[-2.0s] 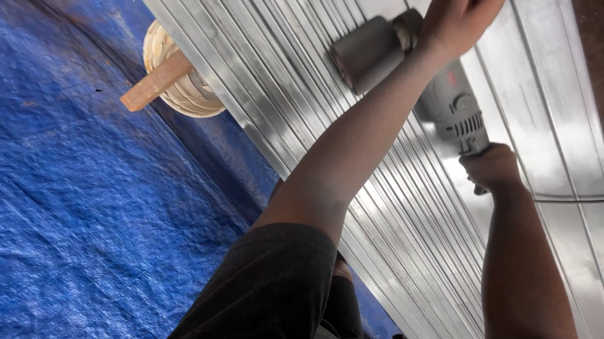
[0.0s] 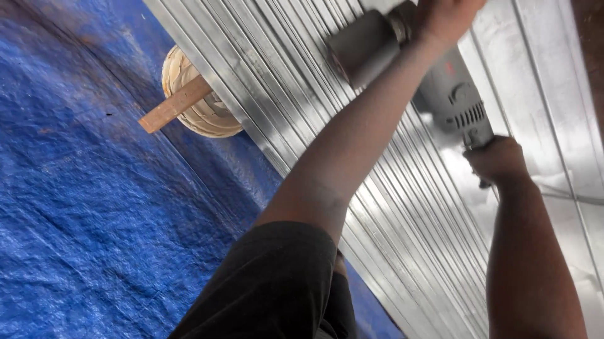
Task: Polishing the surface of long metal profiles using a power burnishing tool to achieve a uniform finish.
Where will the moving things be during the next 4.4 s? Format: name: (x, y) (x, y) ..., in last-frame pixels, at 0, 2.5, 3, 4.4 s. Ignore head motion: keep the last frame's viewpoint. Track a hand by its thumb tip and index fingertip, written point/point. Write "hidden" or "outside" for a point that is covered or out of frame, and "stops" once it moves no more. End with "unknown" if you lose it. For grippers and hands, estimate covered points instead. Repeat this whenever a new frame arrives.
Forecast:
grey corded burnishing tool: (443, 75) (412, 39) (450, 175) outside
right hand: (469, 155)/(473, 163) (441, 125)/(442, 132) (457, 233)/(459, 242) (419, 73)/(422, 80)

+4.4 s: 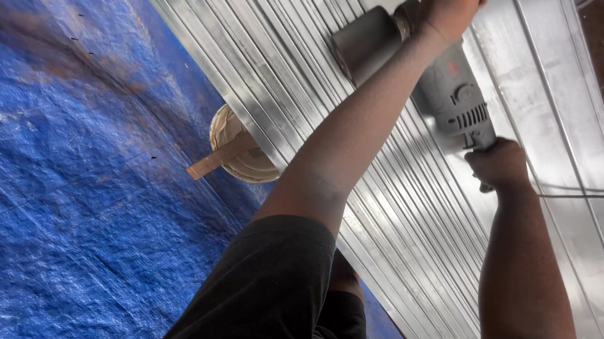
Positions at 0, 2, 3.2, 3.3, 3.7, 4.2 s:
grey corded burnishing tool: (444, 75) (429, 69) (451, 185) (437, 151) (399, 42) (422, 100)
left hand: outside/(479, 24) outside/(447, 6) (488, 133)/(473, 153) (474, 87)/(460, 110) outside (439, 22)/(426, 48)
right hand: (474, 160)/(475, 163) (457, 142)/(461, 144) (476, 251)/(472, 249) (461, 220)/(461, 221) (433, 128)/(433, 132) (461, 167)/(464, 168)

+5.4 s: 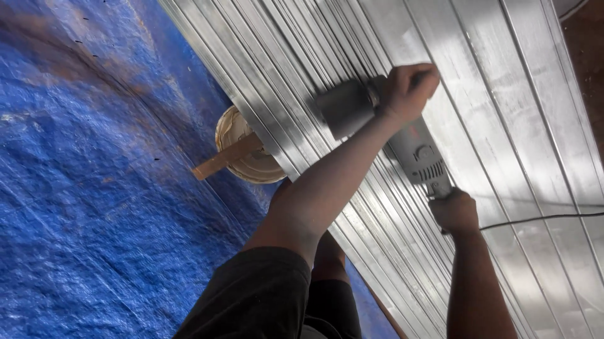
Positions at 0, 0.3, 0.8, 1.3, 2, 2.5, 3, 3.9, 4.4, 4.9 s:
grey corded burnishing tool: (409, 137) (397, 107) (449, 198) (458, 224) (355, 8) (375, 24) (441, 172) outside outside (451, 119)
left hand: (436, 78)/(428, 93) (421, 34)/(411, 55) (483, 157)/(468, 168) (491, 194)/(478, 205) outside outside (464, 121)/(464, 137) outside outside (495, 38)/(476, 66)
right hand: (435, 204)/(442, 197) (428, 175)/(430, 178) (465, 249)/(467, 252) (475, 277)/(475, 277) (408, 88)/(409, 95) (421, 98)/(424, 104) (461, 232)/(475, 233) (375, 45)/(388, 46) (393, 46)/(398, 54) (477, 193)/(486, 194)

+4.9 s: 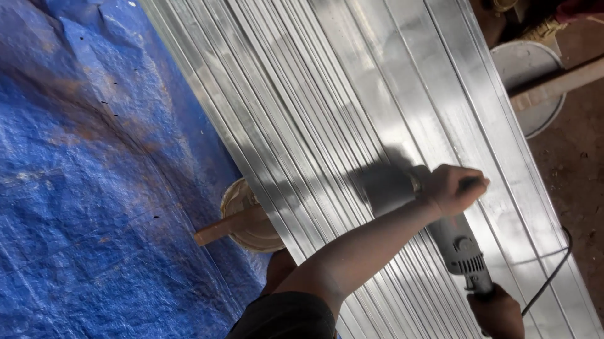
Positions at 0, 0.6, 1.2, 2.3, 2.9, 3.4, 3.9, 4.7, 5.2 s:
grey corded burnishing tool: (447, 227) (415, 151) (367, 51) (459, 244) (379, 72) (407, 109) (448, 269) (336, 118) (370, 123)
left hand: (485, 181)/(470, 197) (445, 85)/(439, 99) outside (502, 204)/(502, 211) (413, 9)/(411, 23) (438, 34)/(442, 48) (486, 237)/(487, 238) (342, 55)/(343, 68) unknown
right hand: (472, 295)/(480, 295) (445, 222)/(447, 225) (409, 126)/(409, 126) (476, 311)/(488, 308) (411, 145)/(421, 140) (435, 182)/(438, 184) (467, 338)/(478, 334) (378, 189)/(383, 187) (397, 191)/(404, 190)

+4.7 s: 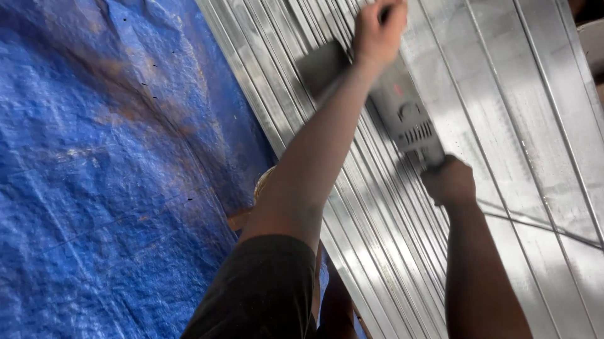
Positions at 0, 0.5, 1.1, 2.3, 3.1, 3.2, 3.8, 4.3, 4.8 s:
grey corded burnishing tool: (391, 95) (425, 103) (496, 255) (342, 289) outside outside outside outside (116, 186)
right hand: (432, 175)/(435, 174) (453, 179)/(459, 179) (512, 331)/(518, 326) outside outside outside outside outside (150, 308)/(172, 317)

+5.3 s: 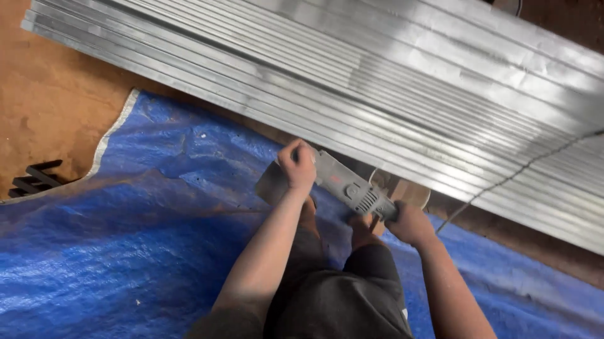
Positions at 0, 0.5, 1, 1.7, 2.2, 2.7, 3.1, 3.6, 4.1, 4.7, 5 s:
grey corded burnishing tool: (332, 179) (337, 165) (360, 149) (437, 91) (379, 67) (367, 55) (421, 81) (405, 78) (302, 32) (342, 50) (404, 73)
left hand: (306, 150)/(309, 164) (308, 129)/(309, 144) (339, 114)/(341, 127) (421, 53)/(423, 66) (371, 23)/(373, 29) (352, 11)/(356, 17) (415, 38)/(418, 47) (399, 31)/(402, 42) outside (327, 3)/(331, 8) (394, 26)/(397, 36)
right hand: (386, 227)/(393, 211) (387, 215)/(395, 200) (407, 195)/(415, 181) (483, 120)/(490, 125) (417, 91)/(424, 96) (411, 75)/(416, 76) (461, 106)/(467, 107) (447, 104)/(452, 104) (353, 51)/(357, 53) (388, 68)/(394, 69) (449, 96)/(453, 94)

